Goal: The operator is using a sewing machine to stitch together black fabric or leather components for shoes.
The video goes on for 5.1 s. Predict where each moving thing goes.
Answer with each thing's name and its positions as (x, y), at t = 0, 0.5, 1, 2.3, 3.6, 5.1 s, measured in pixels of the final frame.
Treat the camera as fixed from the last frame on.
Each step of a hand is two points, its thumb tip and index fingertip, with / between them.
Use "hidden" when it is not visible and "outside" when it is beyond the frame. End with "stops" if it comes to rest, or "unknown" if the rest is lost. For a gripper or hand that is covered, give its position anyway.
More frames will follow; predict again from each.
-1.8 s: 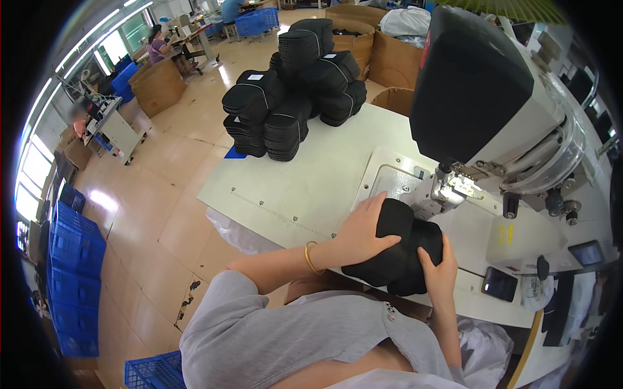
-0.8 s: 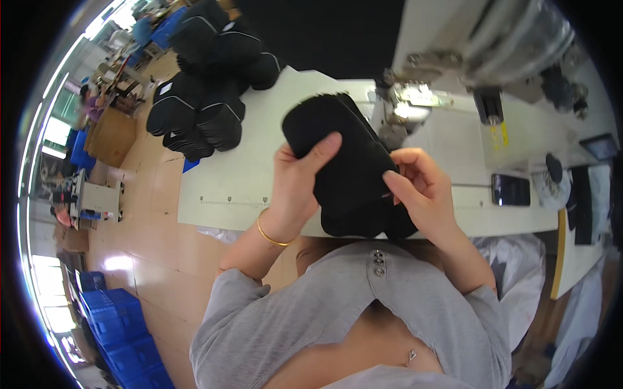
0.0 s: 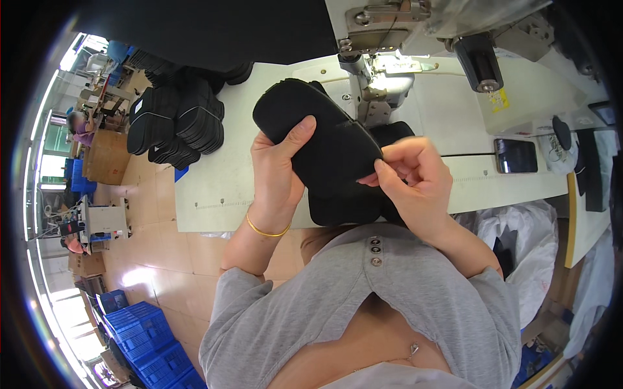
rounded black fabric piece: (318, 136) (339, 106) (340, 96) (343, 77) (335, 72) (314, 66)
left hand: (306, 120)/(301, 105) (328, 72)/(323, 63) (333, 63)/(325, 55) (345, 115)/(362, 97) (337, 119)/(355, 100) (342, 100)/(347, 93)
right hand: (378, 166)/(380, 158) (384, 123)/(373, 129) (384, 108)/(371, 117) (364, 133)/(343, 113) (347, 131)/(330, 101) (335, 117)/(345, 135)

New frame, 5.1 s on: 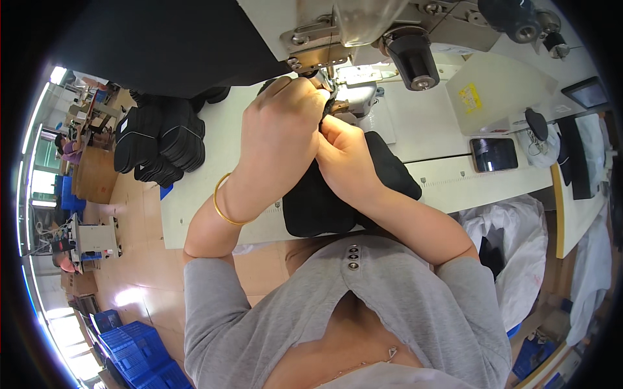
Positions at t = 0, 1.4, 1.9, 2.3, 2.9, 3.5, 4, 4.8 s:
rounded black fabric piece: (282, 82) (300, 115) (292, 107) (288, 93) (287, 95) (275, 87) (290, 81) (286, 82)
left hand: (309, 113)/(313, 106) (335, 150)/(344, 124) (332, 135)/(338, 111) (321, 123)/(330, 104) (318, 130)/(330, 111) (308, 119)/(322, 99) (315, 114)/(324, 95) (296, 119)/(318, 93)
right hand: (305, 130)/(315, 147) (352, 147)/(332, 142) (347, 134)/(328, 132) (336, 125)/(319, 125) (337, 125)/(320, 127) (329, 127)/(312, 108) (328, 133)/(316, 103) (318, 129)/(308, 105)

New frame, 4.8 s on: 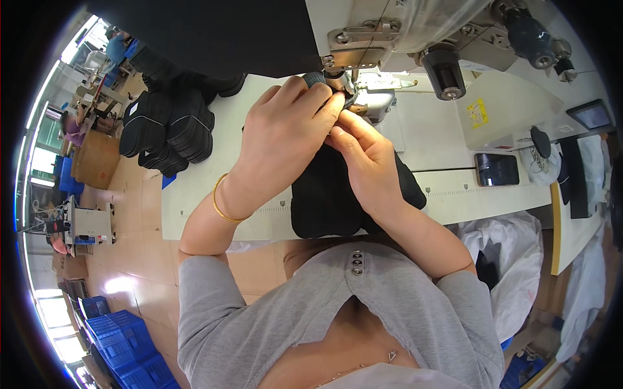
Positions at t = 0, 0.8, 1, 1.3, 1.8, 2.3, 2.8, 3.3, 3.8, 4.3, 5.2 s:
rounded black fabric piece: (313, 79) (323, 106) (324, 98) (312, 87) (330, 123) (313, 84) (320, 80) (320, 80) (320, 80) hidden hidden
rounded black fabric piece: hidden hidden hidden hidden hidden (321, 189) (330, 195) (313, 157) (302, 152) (311, 131) (321, 112)
black fabric lining piece: hidden hidden hidden hidden hidden (374, 184) (376, 177) (321, 99) (311, 107) hidden hidden
left hand: (312, 118)/(336, 95) (340, 166)/(350, 133) (346, 156)/(355, 126) (347, 136)/(357, 109) (281, 102)/(278, 84) (300, 64)/(295, 56) (324, 187)/(307, 147) (310, 148)/(309, 125) (287, 144)/(284, 125) (300, 103)/(299, 93) (314, 82)/(304, 74)
right hand: (333, 130)/(324, 107) (346, 147)/(330, 142) (351, 139)/(335, 137) (350, 126)/(334, 128) (372, 130)/(360, 121) (376, 171)/(395, 148) (403, 159)/(408, 150) (367, 168)/(364, 162) (363, 184)/(365, 179) (360, 151)/(347, 152) (358, 119)/(347, 122)

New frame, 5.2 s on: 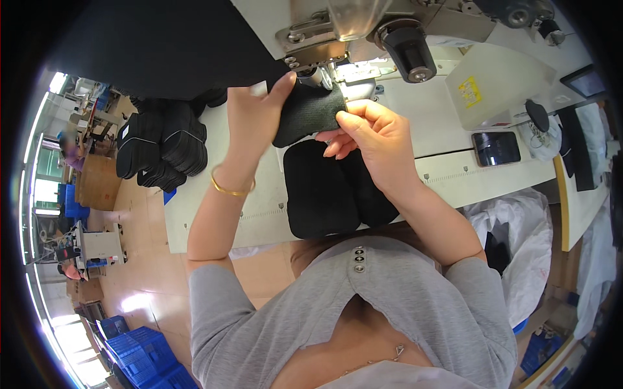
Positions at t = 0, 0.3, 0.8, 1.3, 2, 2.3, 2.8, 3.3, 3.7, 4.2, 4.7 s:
rounded black fabric piece: (308, 110) (302, 89) (306, 93) (301, 89) (288, 79) (281, 80) (275, 87) (269, 96) (317, 94) (294, 112) (286, 114)
left hand: (295, 81)/(285, 74) (311, 133)/(330, 108) (315, 128)/(327, 108) (313, 131)/(328, 109) (307, 116)/(321, 94) (313, 113)/(320, 90) (317, 114)/(318, 98) (312, 112)/(317, 100) (316, 134)/(326, 112) (324, 147)/(341, 121) (332, 138)/(342, 113)
right hand: (343, 112)/(333, 117) (346, 130)/(336, 124) (333, 133)/(319, 130) (328, 138)/(310, 131) (315, 132)/(300, 103) (315, 129)/(303, 98) (320, 129)/(308, 117) (316, 130)/(332, 147) (333, 128)/(333, 140) (350, 144)/(331, 141) (354, 138)/(334, 133)

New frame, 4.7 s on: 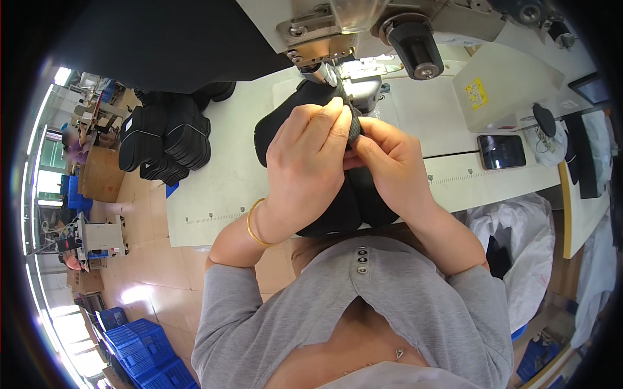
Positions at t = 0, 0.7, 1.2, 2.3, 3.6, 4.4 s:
rounded black fabric piece: (288, 111) (288, 99) (301, 92) (266, 89) (300, 93) (293, 98)
left hand: (334, 136)/(344, 111) (328, 130)/(335, 110) (321, 133)/(332, 111) (315, 114)/(324, 89) (283, 129)/(301, 94) (329, 150)/(339, 122)
right hand: (356, 136)/(336, 131) (344, 123)/(327, 126) (339, 129)/(322, 133) (326, 134)/(314, 92) (326, 132)/(315, 104) (339, 130)/(324, 132)

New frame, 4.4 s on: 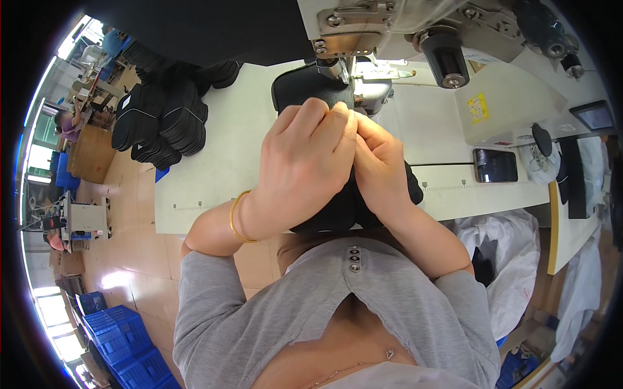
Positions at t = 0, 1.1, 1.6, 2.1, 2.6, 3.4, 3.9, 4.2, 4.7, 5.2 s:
rounded black fabric piece: (310, 89) (301, 68) (313, 62) (313, 62) hidden hidden hidden hidden hidden hidden
rounded black fabric piece: hidden (315, 182) (328, 190) (328, 170) (294, 145) (317, 101) (317, 99) (316, 98) (315, 82) (315, 79)
black fabric lining piece: hidden (371, 179) (372, 175) (374, 183) (300, 100) hidden hidden hidden hidden hidden
left hand: (333, 147)/(347, 120) (288, 61)/(287, 47) (324, 181)/(315, 138) (308, 151)/(313, 131) (267, 133)/(269, 114) (301, 61)/(306, 62) (312, 63)/(312, 55) (310, 61)/(307, 56) (323, 118)/(341, 102) (317, 117)/(338, 100)
right hand: (344, 128)/(329, 128) (373, 154)/(392, 139) (391, 147)/(395, 140) (363, 157)/(355, 147) (355, 179)/(356, 173) (361, 112)/(350, 119) (357, 112)/(345, 119) (357, 109)/(346, 115) (353, 135)/(338, 113) (332, 150)/(325, 106)

